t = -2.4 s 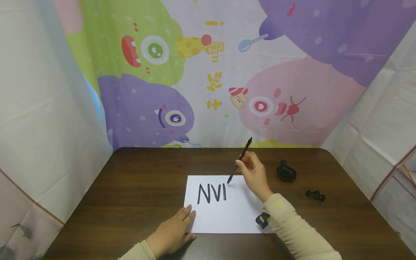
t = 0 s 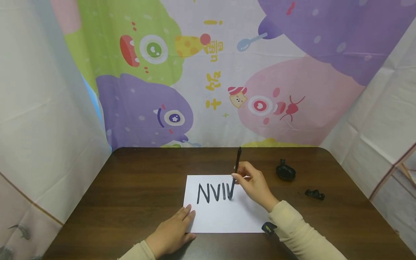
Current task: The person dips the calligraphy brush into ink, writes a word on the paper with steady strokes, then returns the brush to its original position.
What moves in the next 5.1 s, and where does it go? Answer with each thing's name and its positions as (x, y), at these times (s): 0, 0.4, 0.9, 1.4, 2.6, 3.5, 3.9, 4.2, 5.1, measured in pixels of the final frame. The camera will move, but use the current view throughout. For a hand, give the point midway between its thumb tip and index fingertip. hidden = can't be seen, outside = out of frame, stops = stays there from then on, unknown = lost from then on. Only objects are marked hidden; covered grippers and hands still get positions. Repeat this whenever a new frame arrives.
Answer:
black calligraphy brush: (235, 173) (238, 169) (243, 158) (242, 159) (243, 160) (240, 165) (238, 167) (235, 170) (250, 159)
right hand: (230, 171) (232, 167) (238, 157) (238, 155) (238, 158) (235, 162) (232, 164) (230, 167) (244, 156)

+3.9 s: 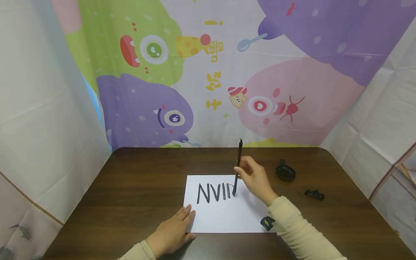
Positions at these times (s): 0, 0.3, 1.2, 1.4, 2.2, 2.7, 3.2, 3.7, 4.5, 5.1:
black calligraphy brush: (238, 168) (235, 171) (250, 159) (251, 159) (249, 157) (249, 159) (250, 160) (249, 162) (248, 166) (248, 169)
right hand: (232, 164) (230, 167) (244, 156) (245, 155) (244, 155) (244, 156) (245, 158) (244, 159) (243, 163) (243, 166)

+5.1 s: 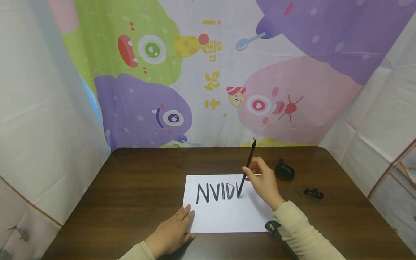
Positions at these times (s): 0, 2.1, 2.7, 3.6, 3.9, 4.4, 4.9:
black calligraphy brush: (247, 168) (255, 158) (255, 159) (255, 162) (254, 164) (253, 167) (251, 171)
right hand: (242, 166) (248, 157) (248, 159) (247, 162) (247, 164) (245, 167) (244, 171)

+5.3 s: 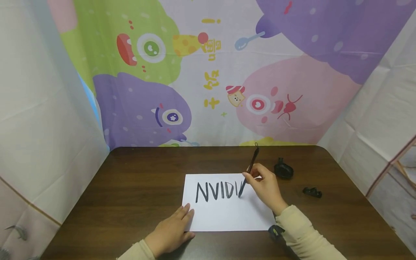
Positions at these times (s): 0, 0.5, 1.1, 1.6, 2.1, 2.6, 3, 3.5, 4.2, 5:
black calligraphy brush: (249, 172) (258, 161) (258, 160) (258, 161) (258, 163) (260, 165) (262, 169) (264, 172) (264, 166) (258, 161)
right hand: (242, 172) (251, 163) (251, 160) (250, 161) (251, 163) (253, 167) (256, 170) (258, 173) (258, 166) (252, 161)

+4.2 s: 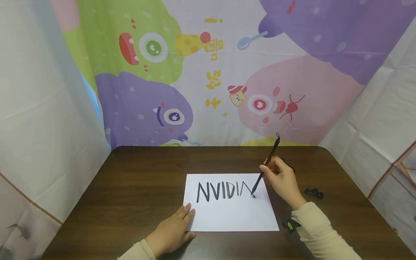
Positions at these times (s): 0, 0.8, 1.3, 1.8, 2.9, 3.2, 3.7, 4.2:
black calligraphy brush: (265, 166) (260, 162) (258, 162) (257, 163) (257, 164) (257, 164) (265, 158) (276, 149)
right hand: (259, 167) (253, 162) (251, 162) (250, 163) (250, 164) (251, 163) (258, 158) (269, 149)

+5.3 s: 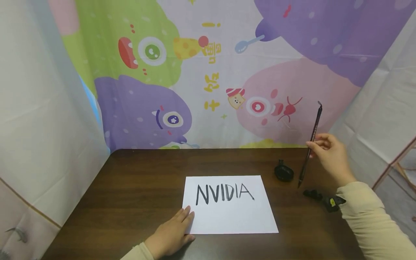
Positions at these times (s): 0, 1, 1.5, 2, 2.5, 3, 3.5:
black calligraphy brush: (310, 147) (315, 169) (313, 180) (310, 183) (310, 186) (309, 187) hidden
right hand: (302, 140) (307, 159) (304, 167) (301, 171) (301, 174) (301, 177) unknown

